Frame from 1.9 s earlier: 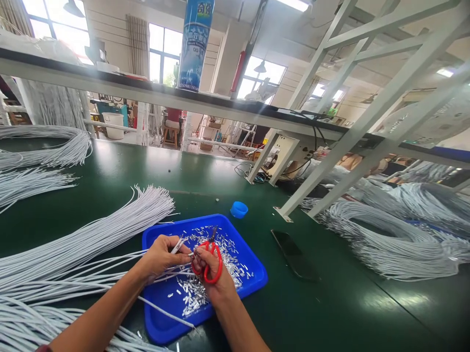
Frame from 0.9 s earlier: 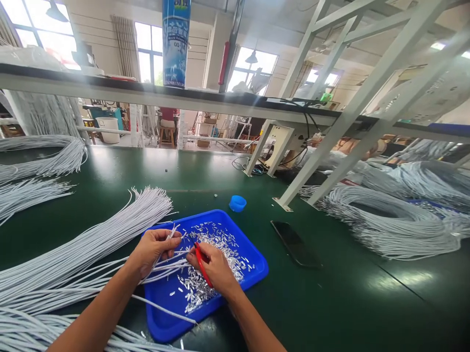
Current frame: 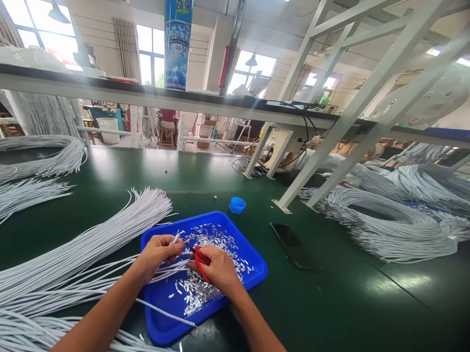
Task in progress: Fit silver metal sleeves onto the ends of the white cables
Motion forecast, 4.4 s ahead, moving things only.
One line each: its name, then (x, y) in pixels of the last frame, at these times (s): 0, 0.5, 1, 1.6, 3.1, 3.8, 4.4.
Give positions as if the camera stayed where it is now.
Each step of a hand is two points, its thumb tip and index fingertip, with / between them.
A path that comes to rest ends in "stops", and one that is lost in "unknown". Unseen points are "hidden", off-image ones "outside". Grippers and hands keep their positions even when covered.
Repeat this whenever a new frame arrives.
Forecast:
red-handled scissors: (199, 262) (207, 255) (212, 248) (203, 257) (206, 261) (212, 256) (220, 252)
left hand: (237, 246)/(234, 252) (234, 245)/(232, 248) (240, 255)/(238, 257) (235, 245)/(235, 240) (235, 243)/(234, 249) (241, 258)/(239, 260) (242, 256)/(240, 254)
right hand: (238, 262)/(248, 271) (244, 251)/(244, 255) (248, 244)/(245, 250) (243, 252)/(244, 254) (244, 260)/(252, 265) (247, 253)/(248, 258) (256, 242)/(254, 246)

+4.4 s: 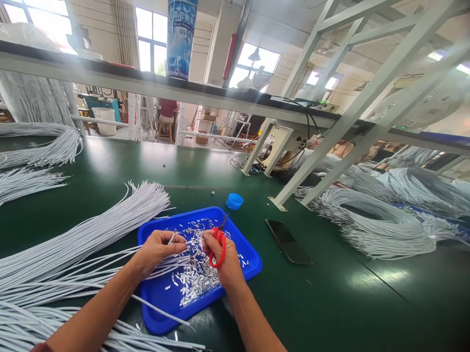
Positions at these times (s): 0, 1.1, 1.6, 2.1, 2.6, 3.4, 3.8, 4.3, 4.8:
red-handled scissors: (218, 244) (208, 249) (201, 253) (215, 249) (196, 264) (188, 277) (185, 276) (201, 254) (216, 234)
bunch of white cables: (90, 274) (89, 273) (91, 273) (83, 278) (56, 301) (48, 302) (43, 303) (117, 266) (165, 241)
left hand: (241, 249)/(238, 247) (240, 247)/(237, 248) (241, 253)/(236, 260) (232, 268)/(236, 245) (228, 266)/(226, 271) (224, 244)/(223, 249) (227, 247)/(225, 258) unknown
right hand: (255, 236)/(252, 240) (242, 246)/(241, 243) (243, 247)/(245, 256) (250, 241)/(250, 243) (233, 255)/(233, 259) (230, 265)/(246, 277) (227, 264)/(240, 276) unknown

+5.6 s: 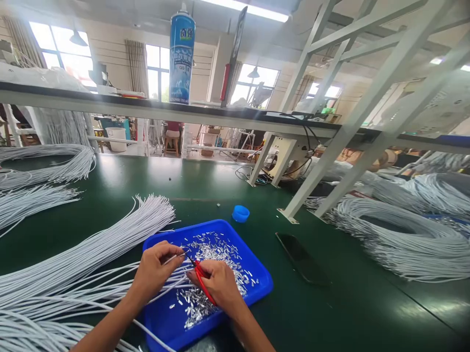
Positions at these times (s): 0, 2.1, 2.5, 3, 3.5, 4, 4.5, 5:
red-handled scissors: (201, 278) (224, 293) (206, 276) (195, 283) (194, 287) (191, 288) (206, 277) (193, 283)
bunch of white cables: (95, 291) outside (69, 304) (73, 301) (71, 304) (61, 305) (62, 305) (74, 303)
left hand: (236, 260)/(235, 259) (234, 265)/(237, 264) (237, 274)/(241, 270) (231, 262)/(229, 260) (233, 261)/(230, 261) (233, 264)/(232, 274) (237, 271)/(234, 277) (234, 279)/(226, 288)
right hand: (241, 273)/(261, 285) (252, 261)/(253, 252) (243, 267)/(242, 269) (239, 272)/(248, 281) (239, 277)/(257, 290) (234, 277)/(252, 290) (243, 264)/(239, 268) (241, 278)/(238, 280)

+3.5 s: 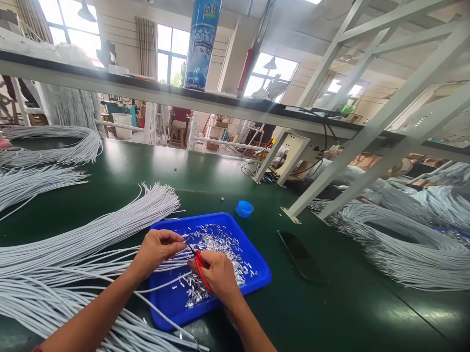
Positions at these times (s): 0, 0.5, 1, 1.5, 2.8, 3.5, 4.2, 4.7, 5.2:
red-handled scissors: (200, 267) (198, 268) (213, 259) (200, 263) (233, 226) (231, 234) (232, 250) (232, 248) (224, 249)
bunch of white cables: (99, 270) (95, 269) (95, 269) (105, 267) (149, 318) (104, 344) (89, 300) stops
bunch of white cables: (104, 234) (104, 234) (104, 234) (104, 234) (104, 234) (104, 234) (100, 228) (123, 242) (140, 235)
left hand: (239, 247)/(235, 247) (240, 249)/(237, 259) (243, 256)/(238, 262) (239, 264)/(231, 271) (199, 333)/(220, 303) outside/(172, 327) (184, 214)/(188, 201) (208, 250)/(216, 235) (237, 239)/(239, 241)
right hand: (243, 262)/(260, 275) (238, 262)/(254, 275) (248, 250)/(244, 254) (246, 263)/(243, 264) (278, 238)/(278, 246) (275, 239)/(275, 249) (270, 245)/(272, 252) (272, 244)/(272, 251) (261, 249)/(261, 254)

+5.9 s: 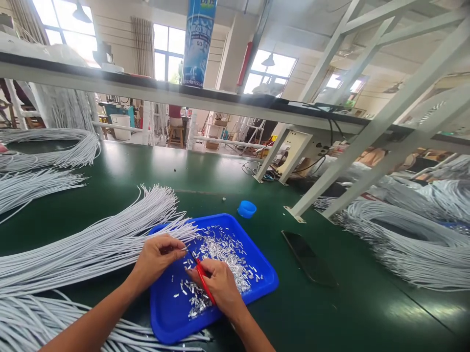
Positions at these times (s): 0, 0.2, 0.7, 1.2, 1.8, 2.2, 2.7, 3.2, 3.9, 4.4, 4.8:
red-handled scissors: (203, 277) (202, 279) (202, 276) (190, 269) (216, 258) (212, 264) (212, 261) (207, 255) (219, 251) (223, 247) (214, 258)
bunch of white cables: (110, 255) (104, 257) (97, 259) (107, 254) (137, 245) (139, 245) (129, 243) (137, 240) (141, 243) (157, 237) (137, 250)
left hand: (237, 254)/(236, 254) (236, 254)/(237, 255) (233, 246)/(233, 254) (231, 262)/(231, 272) (244, 238)/(245, 239) (246, 247)/(245, 250) (246, 242)/(243, 249) (241, 256)/(238, 265) (237, 248)/(240, 229) (243, 243)/(242, 245) (247, 246)/(237, 250)
right hand: (242, 271)/(259, 286) (243, 271)/(261, 286) (242, 273)/(257, 281) (240, 262)/(241, 272) (255, 257)/(264, 271) (249, 264)/(265, 279) (247, 266)/(252, 269) (252, 253)/(253, 263) (257, 251)/(262, 266) (260, 249)/(260, 259) (252, 260)/(253, 269)

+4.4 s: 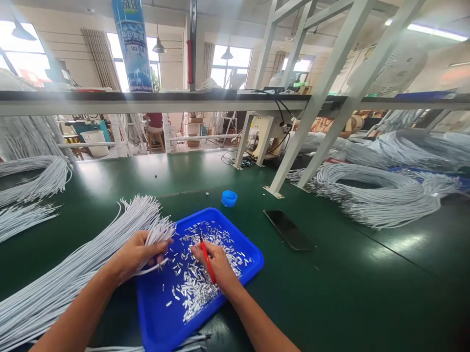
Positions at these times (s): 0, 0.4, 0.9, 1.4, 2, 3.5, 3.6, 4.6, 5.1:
red-handled scissors: (206, 258) (200, 272) (201, 278) (198, 280) (197, 262) (199, 276) (196, 278) (215, 250) (201, 259)
bunch of white cables: (95, 274) (92, 291) (94, 289) (92, 291) (91, 291) (92, 290) (91, 291) (96, 289) (97, 285)
left hand: (224, 249)/(225, 251) (228, 251)/(222, 257) (230, 247)/(224, 254) (229, 251)/(224, 260) (231, 255)/(230, 263) (229, 252)/(227, 257) (230, 253)/(226, 262) (230, 260)/(230, 261) (226, 250)/(225, 256)
right hand: (243, 250)/(246, 260) (238, 263)/(242, 272) (239, 269)/(248, 280) (237, 268)/(254, 279) (231, 254)/(230, 256) (236, 269)/(257, 280) (233, 267)/(252, 281) (257, 234)/(256, 253) (249, 252)/(253, 255)

